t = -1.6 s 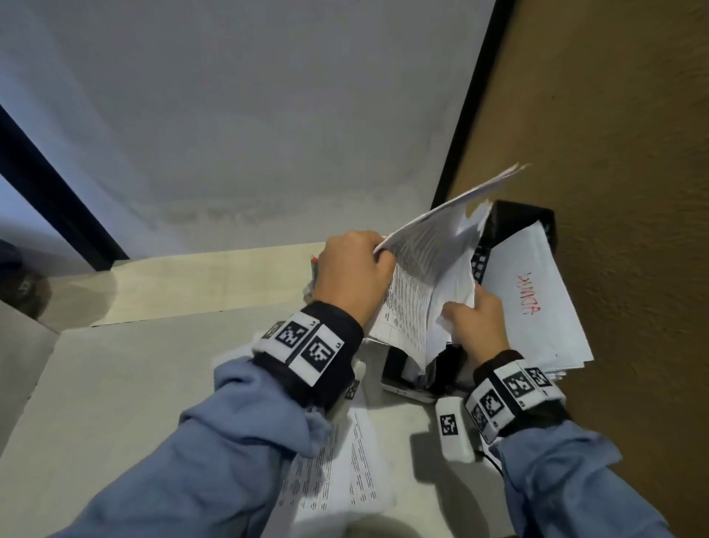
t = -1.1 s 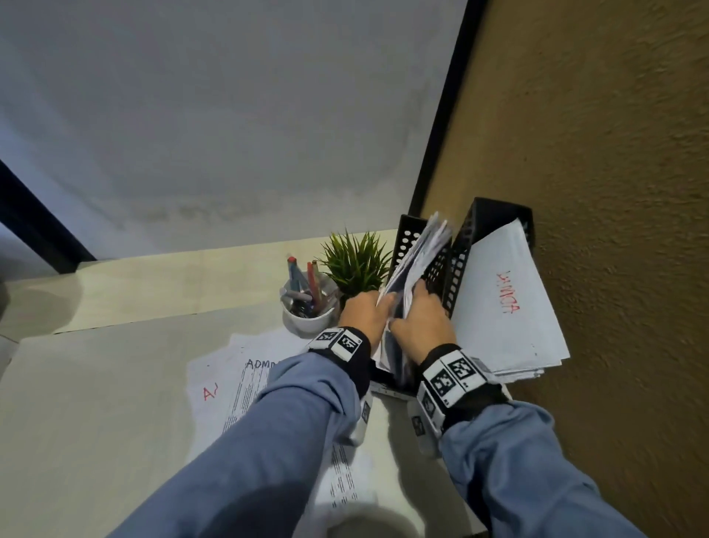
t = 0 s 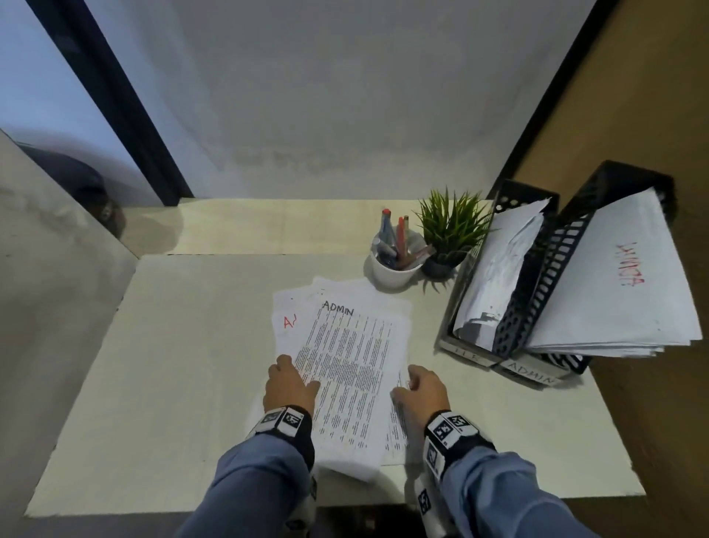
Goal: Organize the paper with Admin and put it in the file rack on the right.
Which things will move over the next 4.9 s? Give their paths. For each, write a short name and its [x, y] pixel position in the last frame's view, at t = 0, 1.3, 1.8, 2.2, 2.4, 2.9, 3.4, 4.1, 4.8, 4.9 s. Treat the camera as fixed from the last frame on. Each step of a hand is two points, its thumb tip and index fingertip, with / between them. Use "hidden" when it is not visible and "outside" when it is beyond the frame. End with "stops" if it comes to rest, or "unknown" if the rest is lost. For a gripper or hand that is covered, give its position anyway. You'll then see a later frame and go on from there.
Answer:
Admin paper stack with black heading: [350, 379] [347, 395] [354, 403] [361, 397] [363, 401] [363, 410] [360, 386] [364, 349] [384, 341] [392, 337]
left hand: [318, 381]/[291, 363] [275, 393]/[300, 382] [295, 363]/[291, 373] [298, 367]/[316, 366] [291, 393]/[314, 389] [302, 375]/[282, 375] [291, 381]/[311, 383] [326, 345]/[324, 331] [337, 352]/[342, 357] [349, 349]/[356, 361]
right hand: [397, 391]/[409, 389] [402, 372]/[411, 354] [407, 377]/[409, 375] unknown

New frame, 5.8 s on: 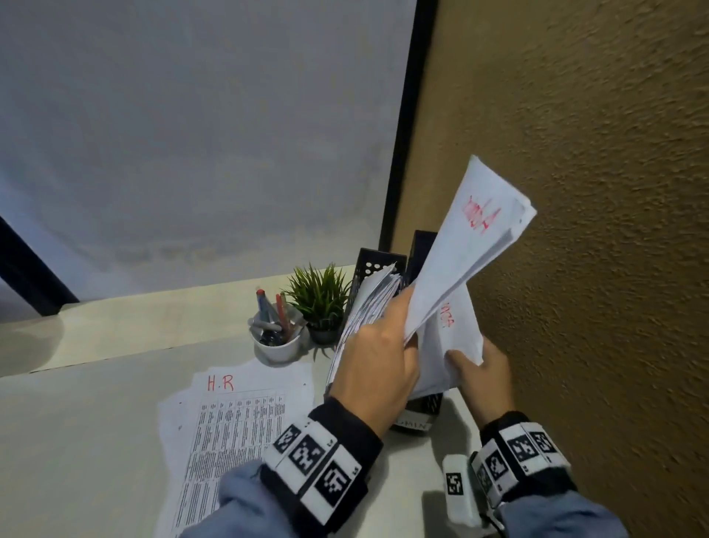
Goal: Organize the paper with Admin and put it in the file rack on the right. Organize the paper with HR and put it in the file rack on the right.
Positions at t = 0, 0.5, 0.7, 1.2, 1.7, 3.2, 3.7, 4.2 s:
Admin paper stack with black heading: [449, 277] [440, 301] [429, 316] [447, 321] stops
HR paper stack: [230, 449] [230, 449] [230, 449] [230, 449] [241, 463] [232, 486] [238, 478] [238, 464]
left hand: [404, 332]/[418, 276] [405, 359]/[419, 313] [421, 381]/[419, 358] [260, 415]/[268, 408] [193, 483]/[173, 483] [146, 482]/[162, 463] [161, 493]/[172, 479] [165, 466]/[178, 455]
right hand: [450, 355]/[449, 336] [458, 309]/[451, 301] [446, 328]/[447, 328] [355, 369]/[351, 364] [309, 463]/[320, 444] unknown

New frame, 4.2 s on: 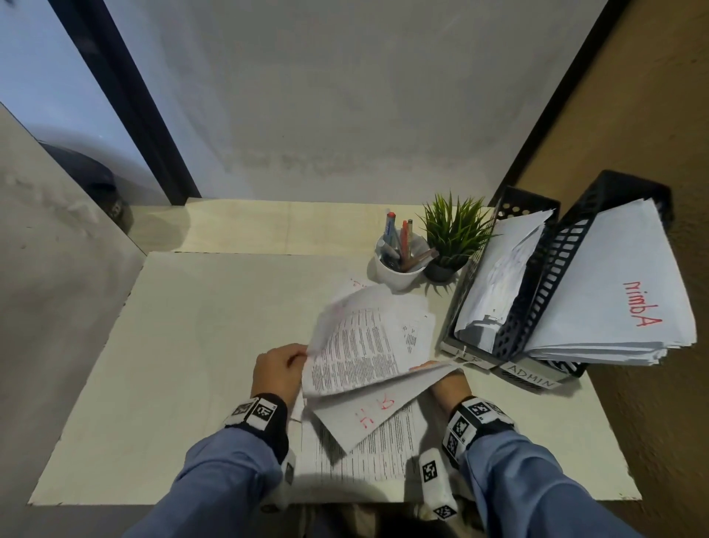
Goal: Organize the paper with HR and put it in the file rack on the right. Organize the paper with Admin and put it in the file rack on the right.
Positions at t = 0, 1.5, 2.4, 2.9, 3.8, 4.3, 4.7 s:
HR paper stack: [366, 372] [360, 311] [515, 243] [506, 258] [500, 274] stops
Admin paper stack with red heading: [349, 291] [349, 291] [349, 291] [349, 291] [372, 375] [368, 391] [365, 388]
left hand: [302, 357]/[313, 351] [314, 320]/[317, 321] [496, 209]/[492, 211] [506, 266]/[484, 280] [329, 364]/[324, 368] [313, 362]/[305, 377] [307, 363]/[311, 362]
right hand: [422, 368]/[420, 373] [409, 321]/[407, 311] [540, 253]/[536, 252] [506, 276]/[512, 259] [406, 386]/[413, 375] [426, 386]/[436, 385] [423, 380]/[428, 370]

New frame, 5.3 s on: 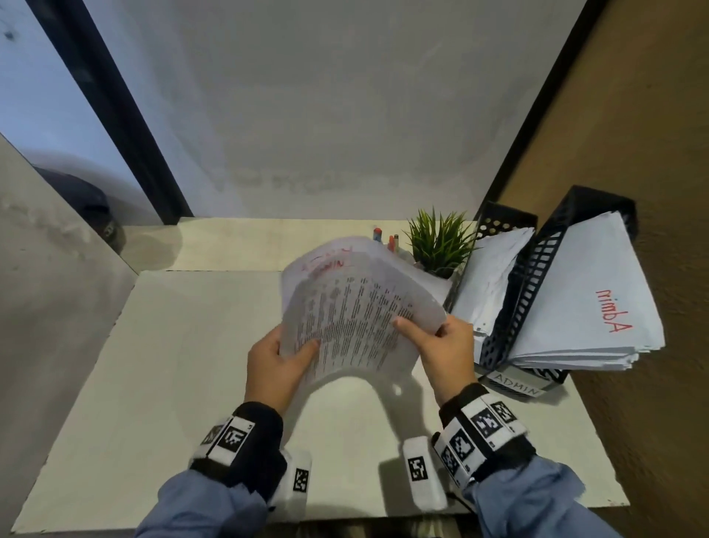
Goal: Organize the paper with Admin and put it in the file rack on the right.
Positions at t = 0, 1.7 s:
Admin paper stack with red heading: [357, 316] [662, 277]
left hand: [317, 341]/[316, 332] [575, 319]/[596, 268]
right hand: [395, 324]/[401, 309] [597, 320]/[602, 322]

